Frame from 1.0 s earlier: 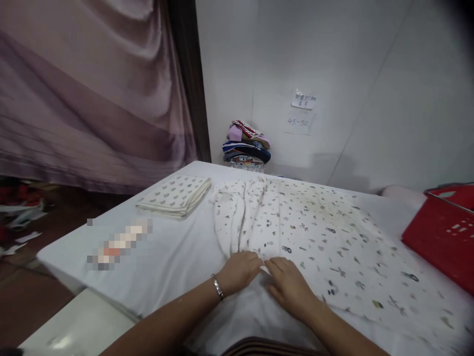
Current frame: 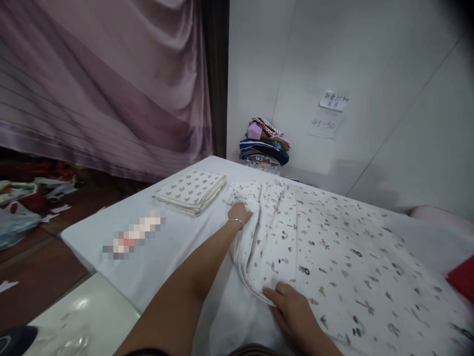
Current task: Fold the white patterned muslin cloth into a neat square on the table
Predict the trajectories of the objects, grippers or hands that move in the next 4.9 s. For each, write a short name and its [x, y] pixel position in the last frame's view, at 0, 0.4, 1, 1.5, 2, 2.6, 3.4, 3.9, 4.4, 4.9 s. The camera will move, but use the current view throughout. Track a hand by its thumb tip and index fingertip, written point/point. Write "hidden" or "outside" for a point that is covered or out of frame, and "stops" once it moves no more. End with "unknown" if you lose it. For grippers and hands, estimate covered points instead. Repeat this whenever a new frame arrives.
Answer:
white patterned muslin cloth: [326, 252] [323, 248] [325, 246] [313, 243] [307, 236] [290, 230] [288, 226] [285, 224] [287, 226] [284, 243]
left hand: [250, 212]/[245, 210] [251, 202]/[251, 204] [258, 208]/[255, 207] [224, 211]/[222, 211] [225, 222]/[223, 218] [206, 213]/[216, 221] [207, 212]/[208, 222] [205, 215]/[204, 226] [203, 212]/[199, 225] [235, 235]/[239, 235]
right hand: [279, 308]/[263, 295] [275, 306]/[264, 297] [275, 309]/[266, 301] [269, 290]/[264, 286] [226, 216]/[220, 211] [214, 215]/[209, 213] [214, 210]/[213, 214] [211, 208]/[210, 212] [213, 207]/[206, 205] [242, 192]/[241, 193]

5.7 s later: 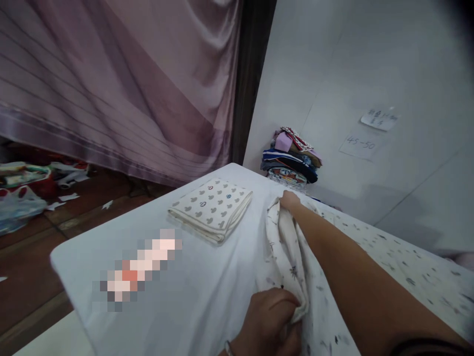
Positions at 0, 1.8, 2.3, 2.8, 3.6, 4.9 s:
white patterned muslin cloth: [318, 282] [350, 324] [320, 300] [290, 277] [264, 262] [271, 277]
right hand: [282, 200]/[283, 197] [338, 251]/[328, 242] [373, 164]/[365, 160] [286, 138]/[282, 137] [245, 188]/[242, 186] [236, 203]/[229, 204]

